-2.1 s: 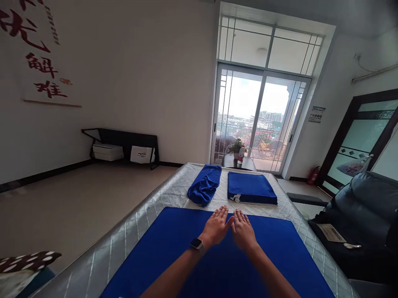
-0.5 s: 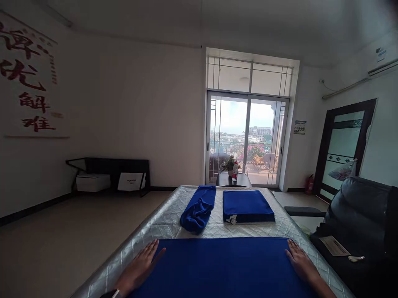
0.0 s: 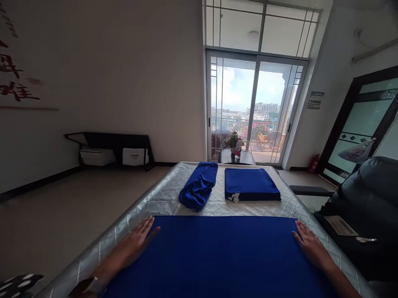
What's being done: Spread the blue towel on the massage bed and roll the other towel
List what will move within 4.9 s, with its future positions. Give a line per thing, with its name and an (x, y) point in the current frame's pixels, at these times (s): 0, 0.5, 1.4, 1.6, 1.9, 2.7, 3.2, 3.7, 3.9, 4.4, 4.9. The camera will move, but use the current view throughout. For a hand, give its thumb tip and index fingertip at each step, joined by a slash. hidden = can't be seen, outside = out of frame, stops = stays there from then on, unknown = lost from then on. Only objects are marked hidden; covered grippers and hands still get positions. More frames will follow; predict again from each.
right hand: (294, 235)/(296, 223) (294, 234)/(296, 222) (230, 247)/(228, 233) (228, 250)/(229, 232) (227, 251)/(230, 233) (226, 255)/(232, 235) (229, 256)/(235, 235) (235, 256)/(239, 235) (237, 256)/(241, 235) (240, 255)/(244, 235) (245, 256)/(248, 236)

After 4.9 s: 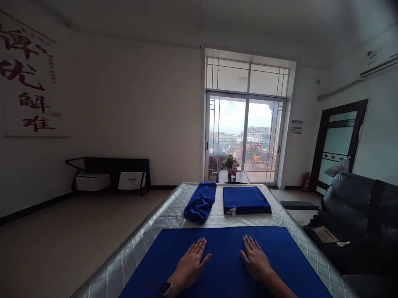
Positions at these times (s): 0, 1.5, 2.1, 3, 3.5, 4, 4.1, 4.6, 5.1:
left hand: (211, 256)/(207, 242) (188, 257)/(185, 243) (172, 259)/(170, 245) (156, 262)/(156, 249) unknown
right hand: (241, 251)/(244, 239) (263, 250)/(266, 239) (275, 251)/(277, 239) (285, 251)/(287, 240) (285, 251)/(287, 240) (272, 256)/(273, 242) (259, 261)/(260, 247) (225, 276)/(227, 258) (224, 278)/(226, 261)

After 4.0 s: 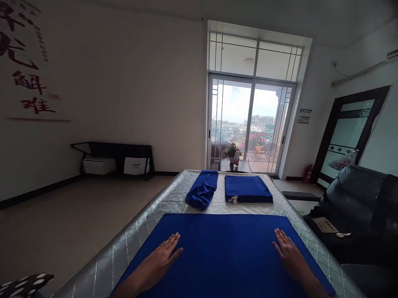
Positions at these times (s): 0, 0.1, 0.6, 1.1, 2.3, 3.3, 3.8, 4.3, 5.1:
left hand: (181, 249)/(180, 235) (198, 255)/(196, 239) (232, 272)/(231, 247) (233, 273)/(230, 247) (230, 271)/(228, 249) (229, 266)/(230, 248) unknown
right hand: (273, 244)/(274, 231) (260, 248)/(261, 235) (226, 261)/(228, 244) (225, 263)/(227, 247) (229, 267)/(233, 248) (232, 261)/(230, 248) (230, 266)/(231, 248) (229, 263)/(231, 248) (231, 265)/(236, 247)

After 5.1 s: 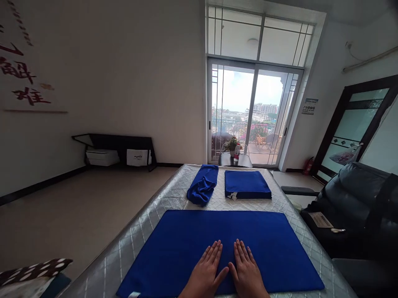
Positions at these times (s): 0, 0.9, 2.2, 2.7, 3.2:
left hand: (225, 271)/(224, 246) (214, 270)/(212, 246) (202, 267)/(199, 245) (198, 267)/(197, 245) (196, 266)/(193, 244)
right hand: (228, 263)/(234, 244) (231, 261)/(236, 244) (243, 261)/(248, 244) (250, 261)/(254, 244) (250, 259)/(255, 244)

